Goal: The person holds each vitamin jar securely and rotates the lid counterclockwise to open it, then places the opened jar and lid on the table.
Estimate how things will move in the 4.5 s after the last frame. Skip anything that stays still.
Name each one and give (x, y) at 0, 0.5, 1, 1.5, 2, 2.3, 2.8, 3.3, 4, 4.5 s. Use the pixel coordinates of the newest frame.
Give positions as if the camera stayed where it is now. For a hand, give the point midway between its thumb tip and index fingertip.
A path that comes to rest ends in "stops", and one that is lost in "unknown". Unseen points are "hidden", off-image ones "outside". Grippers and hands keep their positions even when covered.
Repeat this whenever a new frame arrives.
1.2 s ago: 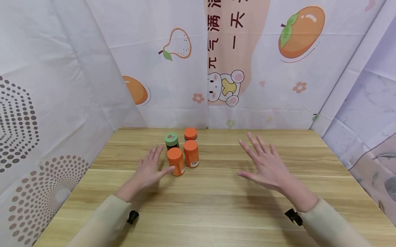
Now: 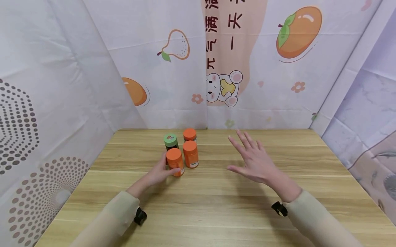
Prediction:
orange vitamin jar: (176, 165) (176, 166) (175, 166) (173, 164) (174, 163) (177, 161) (181, 158) (181, 157) (182, 158) (185, 159)
orange screw lid: (174, 154) (174, 155) (175, 153) (176, 151) (181, 150) (188, 150) (193, 150) (194, 151) (196, 153) (198, 154)
left hand: (175, 160) (175, 160) (175, 160) (174, 159) (177, 158) (183, 158) (187, 157) (188, 159) (188, 160) (191, 161)
right hand: (228, 153) (224, 149) (221, 145) (211, 141) (206, 141) (204, 142) (196, 142) (194, 146) (195, 151) (194, 155)

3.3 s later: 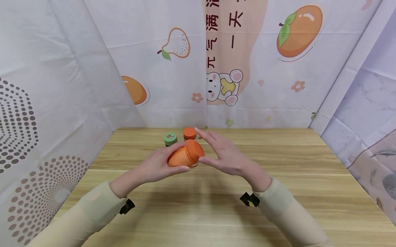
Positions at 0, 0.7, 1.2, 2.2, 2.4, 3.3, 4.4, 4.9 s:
orange vitamin jar: (182, 156) (183, 157) (185, 158) (189, 159) (189, 160) (191, 162) stops
orange screw lid: (195, 150) (196, 152) (199, 153) (203, 156) (204, 156) (206, 160) (211, 159) (210, 158)
left hand: (188, 158) (189, 158) (191, 159) (194, 164) (194, 165) (196, 168) (196, 165) (196, 165)
right hand: (194, 145) (196, 150) (195, 154) (200, 158) (201, 159) (204, 164) (209, 158) (204, 156)

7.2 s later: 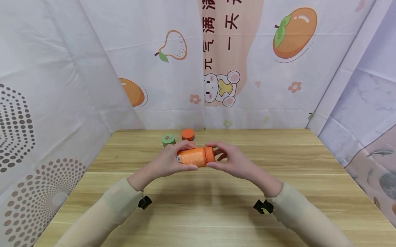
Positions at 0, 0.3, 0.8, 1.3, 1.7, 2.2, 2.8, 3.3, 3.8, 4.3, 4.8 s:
right hand: (204, 157) (205, 158) (204, 159) (205, 152) (206, 157) (206, 159) (206, 152) (207, 156) (207, 158) (208, 159) (210, 148)

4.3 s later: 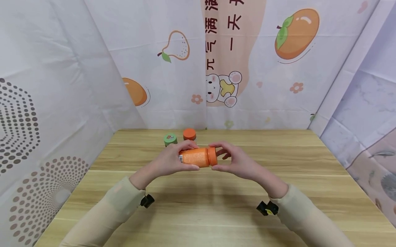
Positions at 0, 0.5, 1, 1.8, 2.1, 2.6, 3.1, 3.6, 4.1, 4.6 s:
right hand: (209, 158) (212, 148) (209, 155) (210, 159) (209, 155) (211, 149) (208, 156) (209, 158) (209, 159) (209, 151)

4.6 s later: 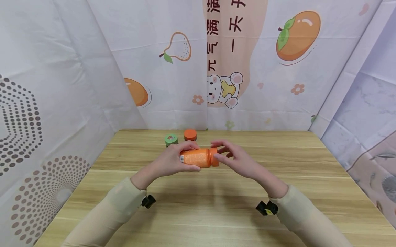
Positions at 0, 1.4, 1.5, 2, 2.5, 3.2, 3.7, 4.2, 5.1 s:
orange vitamin jar: (197, 158) (196, 157) (196, 157) (196, 156) (194, 156) (195, 156) (197, 156) (199, 154) (208, 141)
orange screw lid: (215, 156) (215, 156) (215, 156) (215, 157) (217, 156) (220, 153) (223, 151) (229, 149) (243, 145)
left hand: (198, 162) (198, 161) (198, 161) (198, 160) (197, 159) (196, 159) (197, 159) (200, 157) (209, 144)
right hand: (210, 151) (210, 158) (211, 158) (211, 158) (213, 157) (216, 155) (220, 153) (227, 151) (241, 147)

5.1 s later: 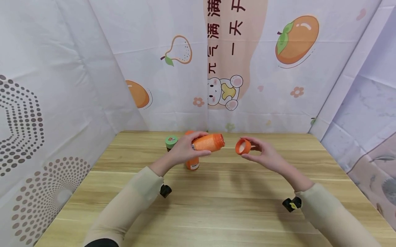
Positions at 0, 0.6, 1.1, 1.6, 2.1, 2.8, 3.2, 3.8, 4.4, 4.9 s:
orange vitamin jar: (208, 143) (214, 137) (220, 139) (224, 142) (226, 146) (231, 148) stops
orange screw lid: (243, 147) (250, 142) (251, 143) (254, 145) (254, 146) (256, 147) (254, 150) (255, 155) stops
left hand: (210, 145) (216, 139) (222, 141) (226, 143) (227, 144) (233, 145) stops
right hand: (241, 148) (248, 143) (250, 143) (252, 145) (253, 147) (256, 148) (255, 152) (255, 156) stops

